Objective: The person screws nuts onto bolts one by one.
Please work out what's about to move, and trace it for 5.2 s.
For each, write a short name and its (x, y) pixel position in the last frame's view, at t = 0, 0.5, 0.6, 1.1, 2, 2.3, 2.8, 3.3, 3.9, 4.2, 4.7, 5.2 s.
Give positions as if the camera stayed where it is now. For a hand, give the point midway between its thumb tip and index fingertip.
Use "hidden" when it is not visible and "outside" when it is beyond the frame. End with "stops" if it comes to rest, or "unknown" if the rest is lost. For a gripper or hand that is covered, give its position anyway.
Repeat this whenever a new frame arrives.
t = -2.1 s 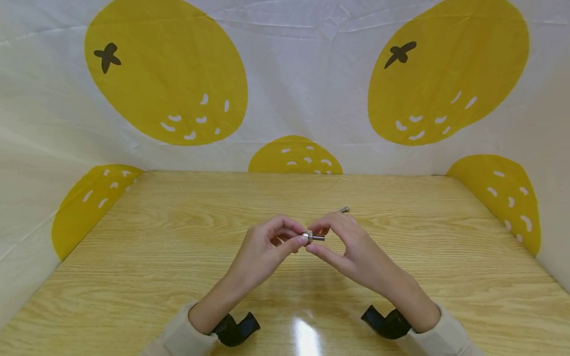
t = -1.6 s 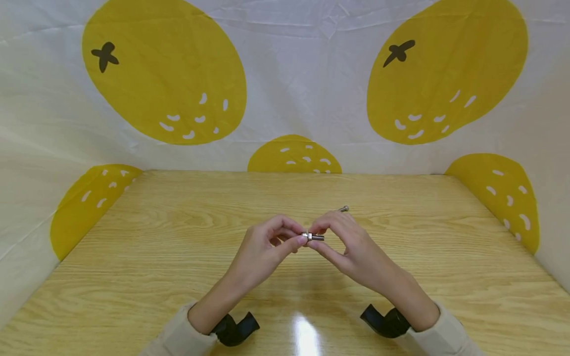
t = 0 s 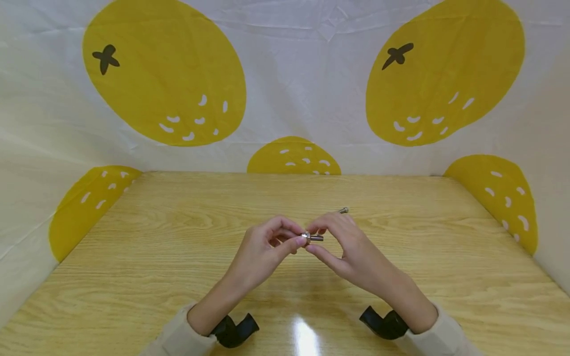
short silver bolt: (313, 237) (313, 236) (313, 238) (304, 232) (255, 220) (252, 225) stops
silver hex nut: (308, 237) (308, 236) (308, 237) (299, 232) (251, 221) (247, 225) stops
left hand: (305, 240) (304, 240) (304, 240) (296, 234) (248, 221) (244, 225) (243, 223) (290, 207) (334, 214) (334, 216) (332, 218) (325, 215)
right hand: (306, 245) (306, 243) (305, 243) (307, 239) (332, 237) (333, 238) (333, 239) (335, 237) stops

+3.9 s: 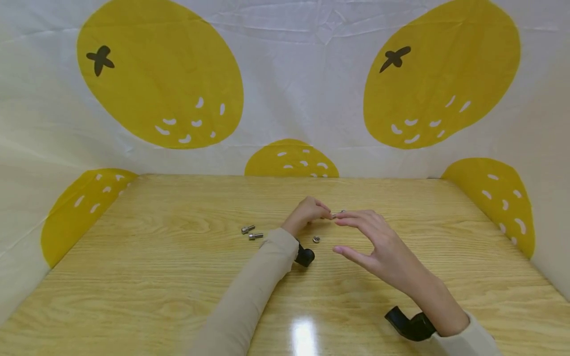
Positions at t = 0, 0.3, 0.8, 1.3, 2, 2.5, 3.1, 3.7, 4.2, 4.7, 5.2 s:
long silver bolt: (338, 214) (337, 214) (335, 214) (331, 216) (311, 208) (292, 227) (292, 224) (292, 229) stops
left hand: (332, 217) (332, 219) (331, 222) (323, 218) (316, 201) (299, 230) (286, 225) (286, 229) (286, 228) (289, 231) (289, 235)
right hand: (337, 240) (337, 239) (337, 239) (337, 240) (335, 242) (332, 243) (327, 235) (320, 235) (315, 240) (317, 245) (316, 236)

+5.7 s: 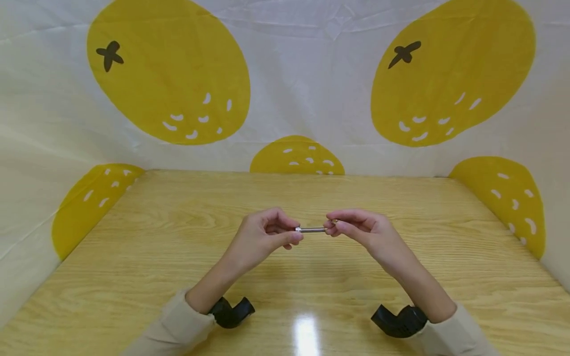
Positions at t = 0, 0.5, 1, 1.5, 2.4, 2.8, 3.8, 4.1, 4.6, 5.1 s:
right hand: (332, 222) (325, 231) (328, 233) (329, 234) (328, 232) (328, 233) (326, 233) (327, 237) stops

